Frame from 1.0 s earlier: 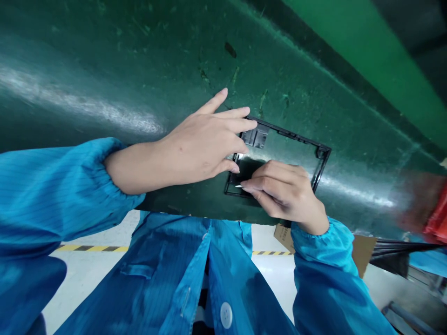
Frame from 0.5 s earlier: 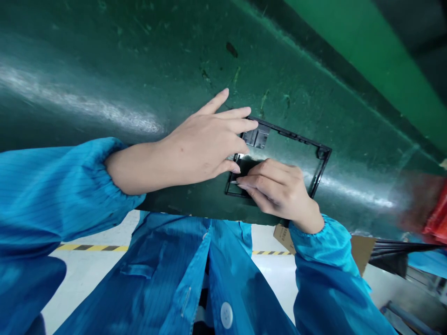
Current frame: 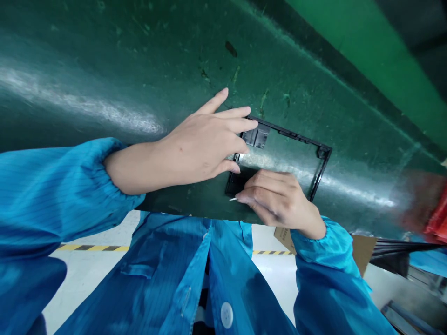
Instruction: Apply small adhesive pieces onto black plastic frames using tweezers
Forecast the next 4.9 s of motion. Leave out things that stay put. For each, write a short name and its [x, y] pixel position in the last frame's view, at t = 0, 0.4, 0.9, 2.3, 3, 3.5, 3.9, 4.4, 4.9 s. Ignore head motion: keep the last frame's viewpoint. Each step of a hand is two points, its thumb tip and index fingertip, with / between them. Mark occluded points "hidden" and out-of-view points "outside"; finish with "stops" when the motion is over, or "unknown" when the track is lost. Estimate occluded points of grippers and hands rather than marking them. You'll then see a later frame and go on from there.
metal-tipped tweezers: [240, 197] [242, 183] [241, 182] [239, 183] [239, 183] [238, 192] [237, 209] [242, 184] [239, 187]
right hand: [244, 200]/[239, 198] [245, 189]/[242, 182] [244, 187]/[241, 183] [241, 188]/[238, 184] [241, 186]/[239, 184] [240, 195]/[239, 193] [240, 210]/[237, 208] [242, 189]/[242, 182] [241, 190]/[239, 188]

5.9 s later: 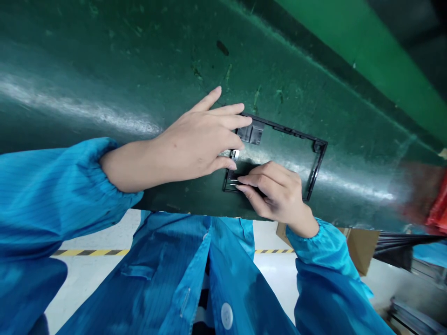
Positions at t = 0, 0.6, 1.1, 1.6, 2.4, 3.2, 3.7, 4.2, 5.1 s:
metal-tipped tweezers: [240, 183] [238, 182] [241, 180] [253, 164] [247, 172] [242, 181] stops
left hand: [235, 159]/[237, 153] [235, 159]/[239, 152] [237, 156]/[239, 153] [248, 159]/[240, 165] [237, 159]/[227, 171] [229, 153]/[220, 154] [230, 147]/[233, 155] [240, 161]/[234, 163] [239, 169]/[232, 165]
right hand: [242, 189]/[240, 183] [239, 187]/[238, 183] [245, 183]/[245, 182] [251, 166]/[252, 161] [245, 177]/[251, 170] [242, 185]/[245, 180] [239, 188]/[241, 182] stops

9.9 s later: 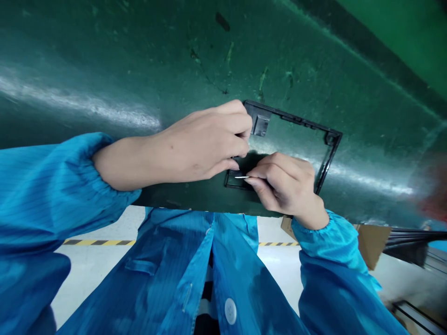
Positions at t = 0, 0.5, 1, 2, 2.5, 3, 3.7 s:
metal-tipped tweezers: [248, 178] [249, 176] [250, 181] [241, 187] [240, 187] [290, 169] [297, 172]
right hand: [247, 180]/[252, 177] [249, 182]/[249, 174] [245, 185]/[252, 180] [245, 193]/[245, 185] [243, 193]/[243, 185] [286, 175]/[287, 168] [291, 177]/[293, 171]

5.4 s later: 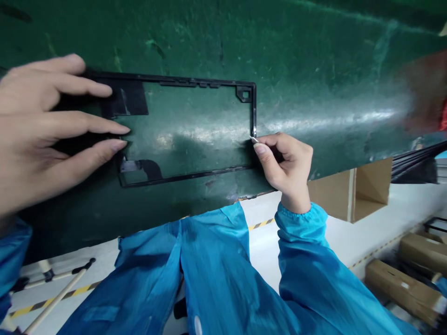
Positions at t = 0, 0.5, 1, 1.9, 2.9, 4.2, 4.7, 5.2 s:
black rectangular plastic frame: hidden hidden [188, 127] [174, 124] [182, 110] [172, 104] [169, 98] [164, 95]
metal-tipped tweezers: [260, 144] [263, 143] [263, 157] [225, 158] [231, 175] [205, 174] [197, 171] [193, 168]
right hand: [256, 148]/[253, 147] [267, 144]/[254, 149] [259, 161]/[255, 153] [230, 163]/[215, 154] [234, 181]/[224, 172] [214, 175]/[206, 171] [204, 174]/[197, 171] [201, 171]/[191, 167]

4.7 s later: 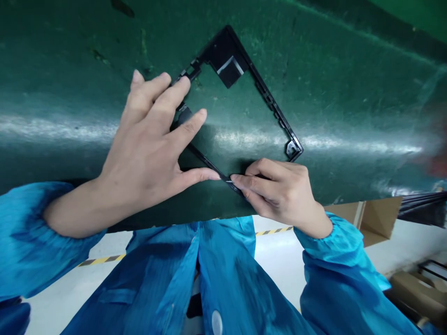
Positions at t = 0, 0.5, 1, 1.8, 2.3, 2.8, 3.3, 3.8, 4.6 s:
metal-tipped tweezers: [235, 181] [234, 179] [233, 180] [233, 180] [230, 180] [234, 175] [231, 179] [229, 176] [229, 175]
left hand: [215, 176]/[218, 117] [215, 169]/[218, 113] [214, 168]/[212, 111] [210, 167]/[218, 107] [211, 167]/[213, 112] [210, 164]/[213, 112] [210, 163]/[212, 112] [210, 163]/[215, 114] [209, 162]/[215, 113]
right hand: [243, 186]/[236, 182] [242, 183]/[233, 177] [239, 184]/[233, 177] [239, 185]/[233, 177] [237, 182]/[229, 175] [241, 180]/[232, 171] [238, 182]/[230, 175] [239, 179]/[229, 172] [241, 177]/[228, 171]

